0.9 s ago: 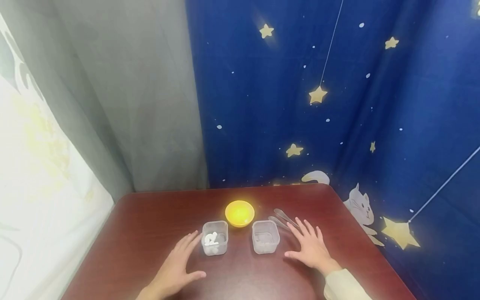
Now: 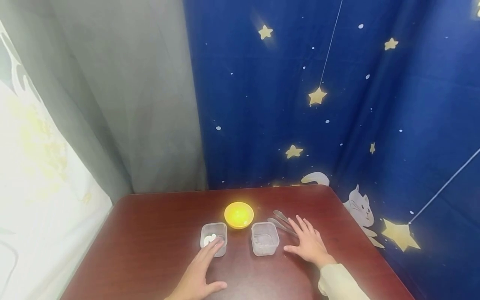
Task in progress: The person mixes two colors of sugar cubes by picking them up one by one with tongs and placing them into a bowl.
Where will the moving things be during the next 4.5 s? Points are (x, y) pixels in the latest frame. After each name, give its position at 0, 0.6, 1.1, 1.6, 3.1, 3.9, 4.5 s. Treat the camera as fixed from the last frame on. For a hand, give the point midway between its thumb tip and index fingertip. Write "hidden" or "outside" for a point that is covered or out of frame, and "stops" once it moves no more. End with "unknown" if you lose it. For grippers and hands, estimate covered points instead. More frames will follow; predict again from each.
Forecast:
left hand: (221, 264) (238, 262) (248, 255) (251, 244) (256, 234) stops
right hand: (283, 234) (282, 231) (282, 230) (283, 229) (287, 230) (286, 227) (287, 224)

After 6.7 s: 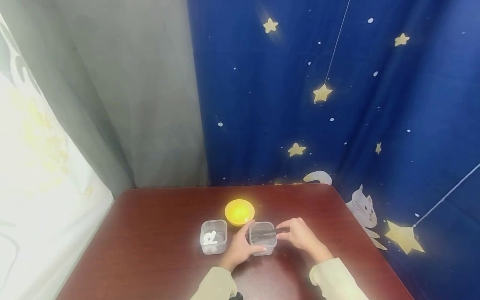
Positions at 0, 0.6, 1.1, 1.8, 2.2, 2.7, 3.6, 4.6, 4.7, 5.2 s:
metal tongs: (271, 232) (271, 234) (272, 233) (273, 233) (277, 233) (276, 222) (269, 204) (273, 219) (273, 220) (273, 231)
gray sugar cube: hidden hidden hidden hidden (260, 229) (258, 215) hidden (240, 217) stops
right hand: (273, 234) (273, 234) (272, 235) (277, 235) (281, 237) (281, 227) (272, 210) (277, 224) (277, 226) (277, 234)

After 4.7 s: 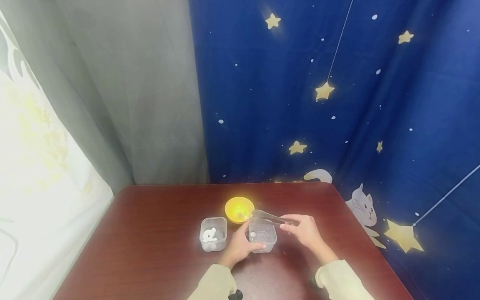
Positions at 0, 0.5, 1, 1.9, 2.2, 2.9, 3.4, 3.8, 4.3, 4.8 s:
metal tongs: (273, 218) (273, 229) (272, 233) (272, 234) (273, 234) (273, 234) (272, 235) (274, 235) (275, 235) (277, 228)
gray sugar cube: hidden hidden hidden hidden hidden hidden hidden hidden (256, 234) (257, 224)
right hand: (277, 224) (277, 232) (275, 234) (275, 235) (276, 235) (275, 235) (274, 237) (276, 237) (279, 237) (280, 232)

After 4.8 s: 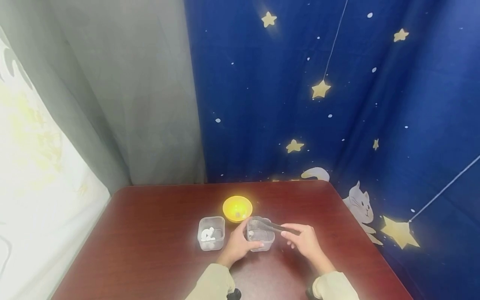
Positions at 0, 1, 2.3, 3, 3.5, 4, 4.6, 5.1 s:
metal tongs: (275, 227) (269, 196) (274, 218) (272, 229) (269, 232) stops
gray sugar cube: (255, 223) (249, 189) (234, 215) stops
right hand: (278, 231) (274, 202) (277, 222) (275, 230) (271, 232) stops

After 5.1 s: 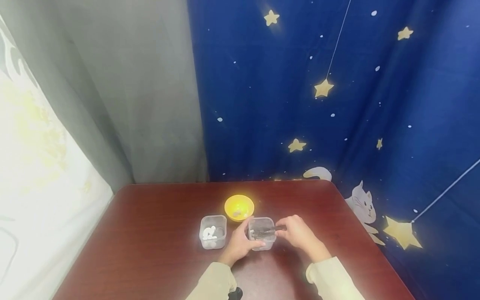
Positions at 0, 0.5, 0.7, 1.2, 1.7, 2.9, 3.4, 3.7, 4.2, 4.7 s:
metal tongs: (271, 231) (272, 230) (274, 229) (278, 231) (279, 221) (275, 205) (276, 213) (275, 218) (274, 227) (271, 229)
gray sugar cube: hidden hidden (253, 226) (255, 224) (257, 210) (237, 210) stops
right hand: (271, 231) (274, 232) (277, 232) (282, 236) (284, 228) (278, 211) (280, 218) (280, 224) (278, 231) (273, 231)

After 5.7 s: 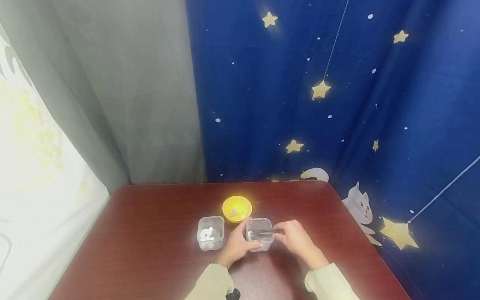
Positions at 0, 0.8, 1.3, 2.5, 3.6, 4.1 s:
metal tongs: (267, 232) (270, 233) (275, 232) (267, 206) (270, 215) (274, 229)
gray sugar cube: hidden hidden (256, 226) (248, 196) (240, 213) (240, 213)
right hand: (270, 234) (272, 234) (276, 236) (269, 211) (274, 221) (276, 233)

